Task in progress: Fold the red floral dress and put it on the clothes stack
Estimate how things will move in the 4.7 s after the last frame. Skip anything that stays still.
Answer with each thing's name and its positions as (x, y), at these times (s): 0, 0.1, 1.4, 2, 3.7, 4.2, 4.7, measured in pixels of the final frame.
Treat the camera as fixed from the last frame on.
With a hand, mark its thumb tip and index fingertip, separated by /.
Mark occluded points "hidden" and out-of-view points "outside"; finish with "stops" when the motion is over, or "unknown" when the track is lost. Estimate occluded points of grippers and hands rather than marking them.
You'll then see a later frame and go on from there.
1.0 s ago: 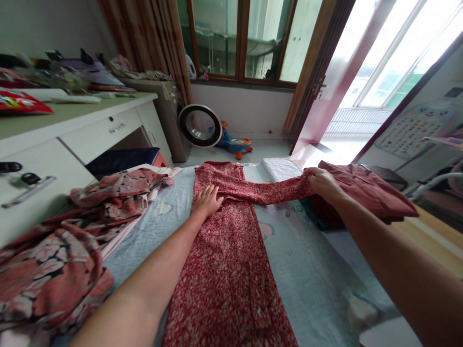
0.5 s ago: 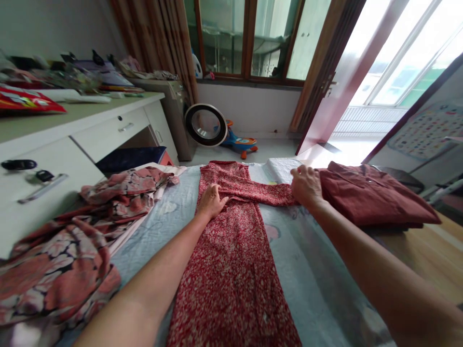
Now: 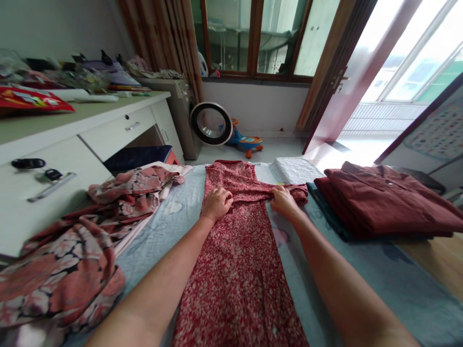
left hand: (231, 199)/(231, 199) (231, 200)/(231, 199) (233, 199)/(235, 201) (230, 196)/(231, 195) (232, 201)/(233, 192) (233, 200)/(234, 194) (229, 219)/(236, 223)
right hand: (275, 201)/(269, 193) (274, 199)/(269, 191) (268, 194)/(267, 196) (261, 183)/(262, 179) (291, 188)/(294, 188) (272, 192)/(274, 187) (249, 243)/(241, 235)

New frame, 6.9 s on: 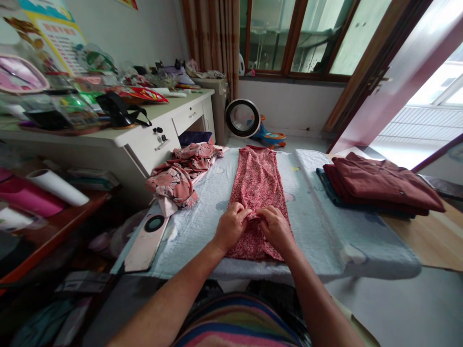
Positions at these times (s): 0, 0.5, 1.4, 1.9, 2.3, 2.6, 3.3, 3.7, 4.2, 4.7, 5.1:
left hand: (246, 218)/(253, 214) (244, 222)/(250, 219) (240, 214)/(244, 213) (242, 170)/(245, 170) (248, 156)/(250, 156) (248, 156)/(250, 156) (239, 153)/(242, 151) (249, 154)/(246, 155) (247, 153)/(246, 151) (259, 170)/(256, 164) (258, 169)/(257, 162)
right hand: (263, 222)/(255, 218) (261, 225)/(252, 223) (274, 187)/(269, 188) (271, 174)/(268, 177) (270, 176)/(267, 177) (270, 176)/(267, 178) (270, 175)/(269, 179) (270, 177)/(269, 179) (271, 178)/(270, 178) (271, 180)/(266, 180) (277, 179)/(272, 180)

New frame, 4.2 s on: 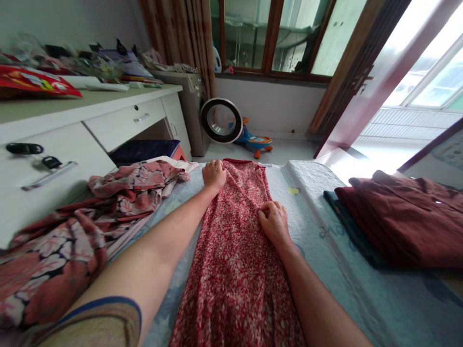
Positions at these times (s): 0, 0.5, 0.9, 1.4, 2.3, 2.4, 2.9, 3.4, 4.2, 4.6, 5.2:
red floral dress: (239, 227) (238, 228) (241, 231) (242, 232) (237, 232) (237, 233) (242, 234) (243, 246) (242, 268) (241, 276) (242, 283)
left hand: (224, 172)/(224, 169) (243, 198)/(238, 187) (242, 198)/(239, 186) (246, 219)/(243, 205) (237, 183)/(231, 175) (236, 184)/(231, 175) (251, 246)/(251, 226) (261, 336)/(254, 285) outside outside outside
right hand: (262, 211)/(261, 211) (263, 218)/(254, 217) (271, 215)/(264, 217) (269, 216)/(264, 217) (258, 218)/(252, 218) (260, 218)/(253, 218) (267, 216)/(261, 212) (274, 213)/(267, 210) (283, 332)/(269, 324) outside outside

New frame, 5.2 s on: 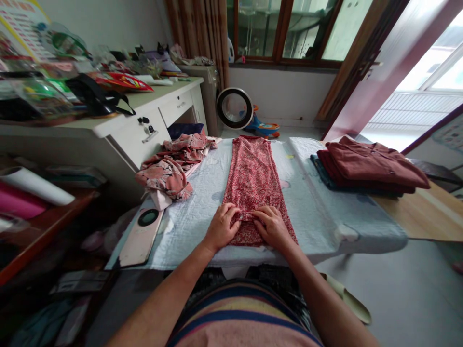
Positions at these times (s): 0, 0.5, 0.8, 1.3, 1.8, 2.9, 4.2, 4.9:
left hand: (237, 220)/(241, 213) (237, 223)/(242, 215) (233, 223)/(240, 220) (243, 222)/(241, 220) (246, 223)/(244, 212) (259, 235)/(263, 222) (259, 235)/(260, 226) (252, 246)/(257, 241)
right hand: (256, 220)/(250, 214) (257, 222)/(252, 221) (257, 223)/(253, 223) (255, 226)/(250, 226) (255, 224)/(249, 221) (284, 217)/(275, 215) (280, 225)/(274, 225) (267, 241)/(259, 235)

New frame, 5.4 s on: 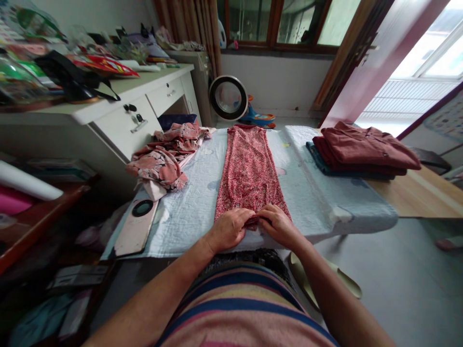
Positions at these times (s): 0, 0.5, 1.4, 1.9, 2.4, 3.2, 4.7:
left hand: (245, 228)/(257, 218) (250, 225)/(251, 223) (246, 218)/(256, 211) (247, 221)/(252, 218) (257, 230)/(260, 216) (258, 230)/(262, 222) (264, 225)/(264, 214)
right hand: (260, 219)/(254, 219) (257, 226)/(253, 216) (270, 218)/(260, 208) (275, 222)/(267, 218) (275, 213)/(270, 213) (265, 225)/(263, 224) (269, 216)/(267, 221)

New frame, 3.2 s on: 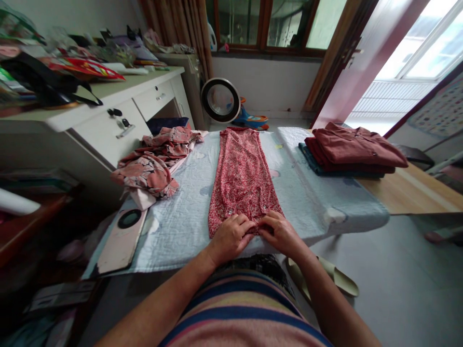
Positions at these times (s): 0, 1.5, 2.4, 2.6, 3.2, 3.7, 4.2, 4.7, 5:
left hand: (253, 236)/(257, 227) (258, 230)/(258, 218) (259, 233)/(255, 235) (260, 232)/(255, 235) (259, 232)/(256, 234) (257, 236)/(258, 233) (230, 239)/(235, 231) (209, 233)/(221, 230) (209, 234)/(218, 232)
right hand: (260, 230)/(257, 229) (263, 221)/(262, 225) (270, 225)/(276, 207) (281, 224)/(285, 206) (285, 223)/(287, 206) (287, 223)/(284, 209) (248, 227)/(250, 229) stops

